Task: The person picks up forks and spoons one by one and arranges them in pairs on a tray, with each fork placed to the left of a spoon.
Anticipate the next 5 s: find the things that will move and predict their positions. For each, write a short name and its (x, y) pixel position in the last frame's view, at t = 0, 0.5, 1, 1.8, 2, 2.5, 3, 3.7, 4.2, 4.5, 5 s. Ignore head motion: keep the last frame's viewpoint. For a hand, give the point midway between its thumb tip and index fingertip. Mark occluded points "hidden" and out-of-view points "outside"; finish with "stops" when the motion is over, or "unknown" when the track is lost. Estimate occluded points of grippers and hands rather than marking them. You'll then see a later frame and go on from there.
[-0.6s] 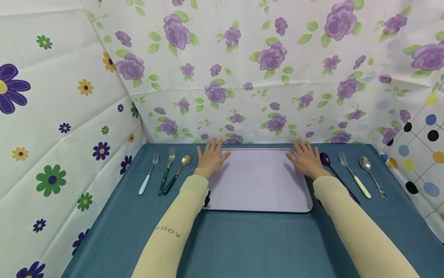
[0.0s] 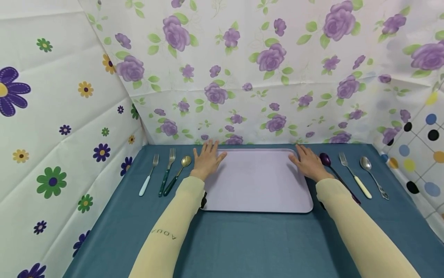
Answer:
right hand: (288, 149) (290, 151) (291, 154) (295, 159) (294, 160) (294, 161) (295, 164) stops

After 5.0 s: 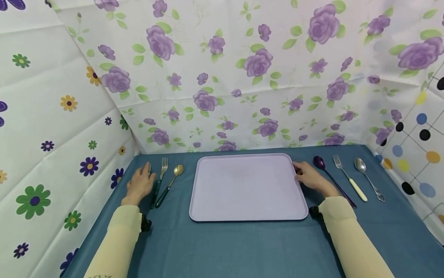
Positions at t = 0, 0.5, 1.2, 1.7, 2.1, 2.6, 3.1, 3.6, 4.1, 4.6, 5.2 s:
small fork with light blue handle: (141, 186) (141, 186) (141, 186) (142, 184) (142, 184) (141, 185) (144, 181) (150, 177) (153, 177) (163, 175) (167, 175)
left hand: (151, 168) (144, 176) (142, 181) (142, 183) (142, 183) (142, 183) (144, 179) (152, 175) (154, 175) (164, 172) (168, 173)

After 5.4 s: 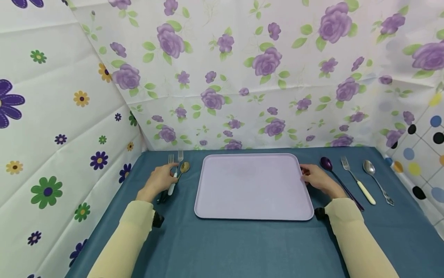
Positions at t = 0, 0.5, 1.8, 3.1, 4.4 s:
small fork with light blue handle: (176, 172) (187, 170) (203, 173) (209, 182) (209, 184)
left hand: (177, 170) (187, 168) (202, 173) (209, 182) (210, 182)

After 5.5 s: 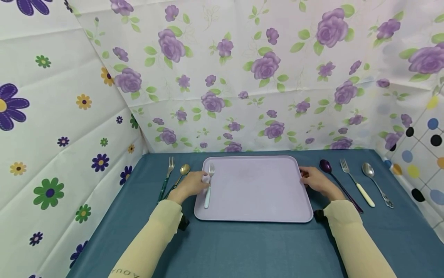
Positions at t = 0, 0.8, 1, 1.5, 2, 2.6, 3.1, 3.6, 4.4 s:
left hand: (206, 178) (199, 174) (196, 174) (190, 172) (185, 175) (180, 176) (178, 178) stops

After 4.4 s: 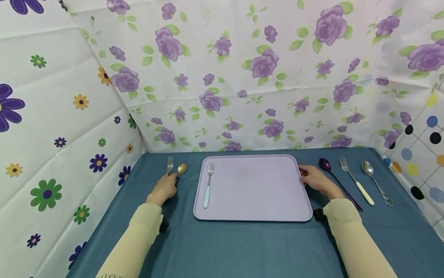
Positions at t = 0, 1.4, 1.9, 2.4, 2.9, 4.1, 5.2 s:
gold spoon with dark green handle: (174, 183) (176, 182) (181, 180) (185, 179) (187, 178) (199, 175) (208, 176)
left hand: (176, 179) (179, 179) (183, 178) (186, 176) (189, 174) (200, 172) (209, 174)

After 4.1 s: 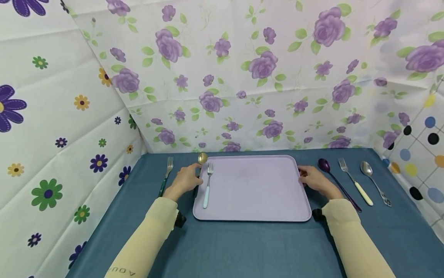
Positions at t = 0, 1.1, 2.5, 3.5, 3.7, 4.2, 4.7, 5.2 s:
gold spoon with dark green handle: (199, 175) (208, 177) (215, 182) stops
left hand: (200, 172) (208, 174) (215, 180) (215, 189) stops

